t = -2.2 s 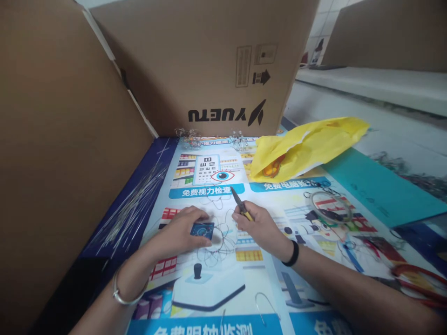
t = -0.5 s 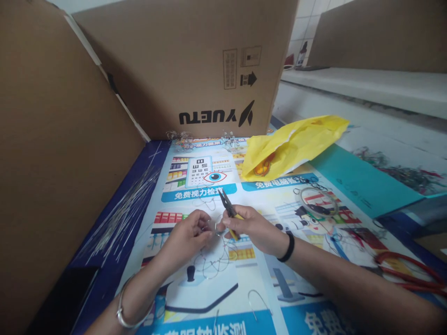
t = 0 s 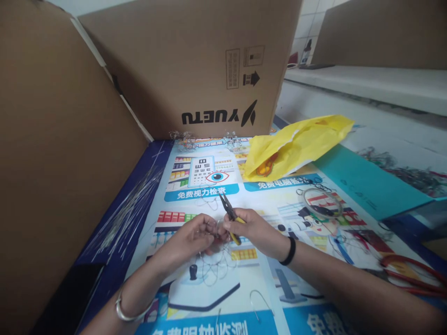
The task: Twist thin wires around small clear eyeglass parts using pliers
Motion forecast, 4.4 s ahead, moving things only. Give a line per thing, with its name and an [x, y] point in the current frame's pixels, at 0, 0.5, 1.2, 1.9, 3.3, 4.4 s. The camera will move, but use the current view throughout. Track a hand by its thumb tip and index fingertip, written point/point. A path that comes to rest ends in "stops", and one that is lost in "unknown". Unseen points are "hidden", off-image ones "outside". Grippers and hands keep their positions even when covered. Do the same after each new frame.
yellow-handled pliers: [230, 213] [229, 215] [224, 238] [230, 230] [226, 231] [223, 234]
thin wire with small clear eyeglass part: [219, 231] [213, 231] [210, 240] [216, 237] [214, 242] [208, 238]
left hand: [220, 237]/[219, 231] [211, 226]/[207, 239] [212, 234]/[210, 252] [211, 238]/[212, 249] [208, 246]/[210, 257] [202, 236]/[203, 244]
right hand: [224, 224]/[227, 227] [222, 228]/[225, 230] [221, 240]/[219, 239] [221, 237]/[221, 234] [219, 239]/[220, 238] [233, 229]/[232, 229]

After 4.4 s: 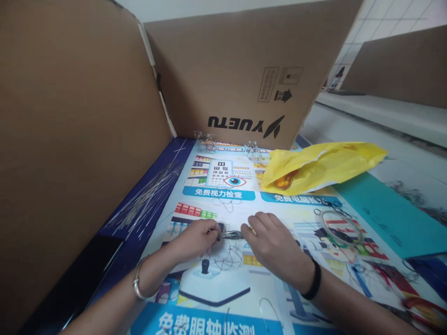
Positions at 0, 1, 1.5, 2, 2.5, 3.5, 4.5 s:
yellow-handled pliers: [239, 235] [237, 238] [234, 241] [234, 243] [237, 240] [238, 240] [238, 244]
thin wire with small clear eyeglass part: [223, 236] [222, 240] [219, 244] [219, 246] [220, 240] [222, 243] [221, 245]
left hand: [218, 233]/[218, 241] [218, 238]/[217, 245] [221, 239]/[215, 248] [217, 244]/[213, 251] [220, 240]/[215, 247] [217, 248]/[218, 248] [216, 251]/[218, 252]
right hand: [250, 233]/[247, 233] [247, 235]/[242, 232] [246, 237]/[239, 232] [244, 238]/[238, 233] [245, 239]/[245, 243] [248, 236]/[244, 235] [247, 239]/[248, 244]

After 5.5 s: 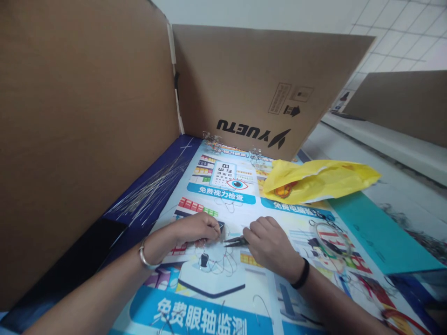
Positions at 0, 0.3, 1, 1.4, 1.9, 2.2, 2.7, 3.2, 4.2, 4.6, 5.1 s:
left hand: [218, 239]/[218, 241] [215, 248]/[219, 252] [217, 251]/[220, 254] [223, 242]/[221, 243] [220, 246]/[221, 247] [220, 251]/[220, 251] [219, 253]/[217, 253] [218, 252]/[217, 253] [220, 250]/[218, 251] [215, 232]/[214, 234] [217, 233]/[216, 237]
right hand: [249, 237]/[249, 240] [250, 234]/[246, 234] [245, 241]/[246, 245] [243, 244]/[242, 243] [246, 244]/[241, 240] [247, 236]/[245, 239] [245, 238]/[246, 241] [245, 239]/[247, 244] [248, 239]/[248, 244] [254, 235]/[247, 232] [251, 233]/[248, 236]

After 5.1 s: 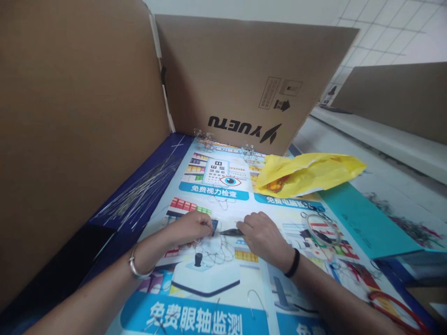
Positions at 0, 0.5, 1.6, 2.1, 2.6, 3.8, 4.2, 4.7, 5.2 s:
yellow-handled pliers: [236, 233] [235, 233] [236, 235] [239, 230] [239, 227] [239, 231] [239, 231] [241, 225] [237, 232]
thin wire with small clear eyeglass part: [216, 232] [217, 232] [218, 232] [218, 228] [219, 227] [223, 228] [222, 228] [223, 222] [221, 229]
left hand: [210, 232]/[210, 235] [211, 236]/[212, 240] [213, 237]/[212, 240] [206, 231]/[208, 235] [213, 233]/[213, 233] [223, 233]/[224, 230] [222, 225]/[224, 227] [218, 223]/[218, 229] [218, 222]/[220, 228]
right hand: [245, 229]/[242, 233] [243, 233]/[238, 231] [241, 238]/[242, 240] [248, 233]/[248, 235] [251, 228]/[250, 232] [239, 233]/[241, 236] [239, 234]/[240, 236] [247, 226]/[248, 229] [247, 232]/[245, 235]

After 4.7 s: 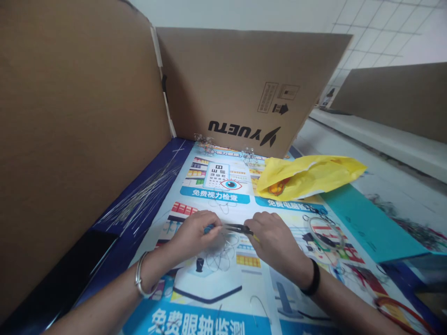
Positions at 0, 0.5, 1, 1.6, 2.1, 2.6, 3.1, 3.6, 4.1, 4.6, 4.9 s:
yellow-handled pliers: [242, 229] [238, 236] [237, 234] [235, 236] [235, 235] [236, 236] [236, 237] [236, 236] [236, 232] stops
right hand: [248, 230]/[249, 233] [248, 236]/[246, 239] [248, 236]/[246, 237] [243, 237]/[244, 239] [243, 238]/[243, 239] [243, 238]/[244, 240] [244, 239]/[244, 242] [244, 238]/[244, 241] [246, 234]/[246, 235] stops

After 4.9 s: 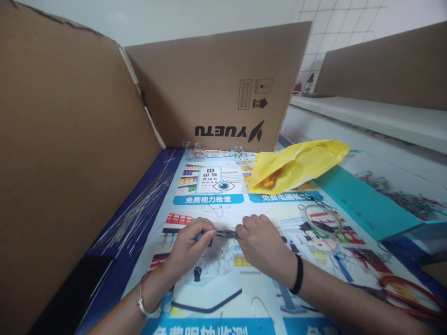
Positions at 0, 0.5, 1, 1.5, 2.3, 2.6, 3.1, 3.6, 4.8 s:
yellow-handled pliers: [233, 234] [232, 236] [233, 236] [234, 236] [234, 234] [235, 228] [234, 227] [237, 224] [235, 238]
thin wire with small clear eyeglass part: [217, 233] [216, 234] [218, 235] [219, 235] [218, 233] [216, 226] [214, 227] [213, 223] [219, 236]
left hand: [213, 231]/[215, 236] [213, 232]/[216, 236] [214, 234]/[217, 236] [214, 235]/[217, 237] [213, 234]/[216, 236] [208, 226]/[210, 229] [206, 225]/[207, 228] [206, 225]/[208, 228] [217, 232]/[217, 239]
right hand: [241, 236]/[242, 237] [242, 237]/[242, 239] [246, 237]/[243, 240] [246, 237]/[243, 240] [245, 235]/[243, 237] [245, 231]/[241, 229] [244, 230]/[242, 230] [245, 227]/[243, 228] [248, 240]/[245, 242]

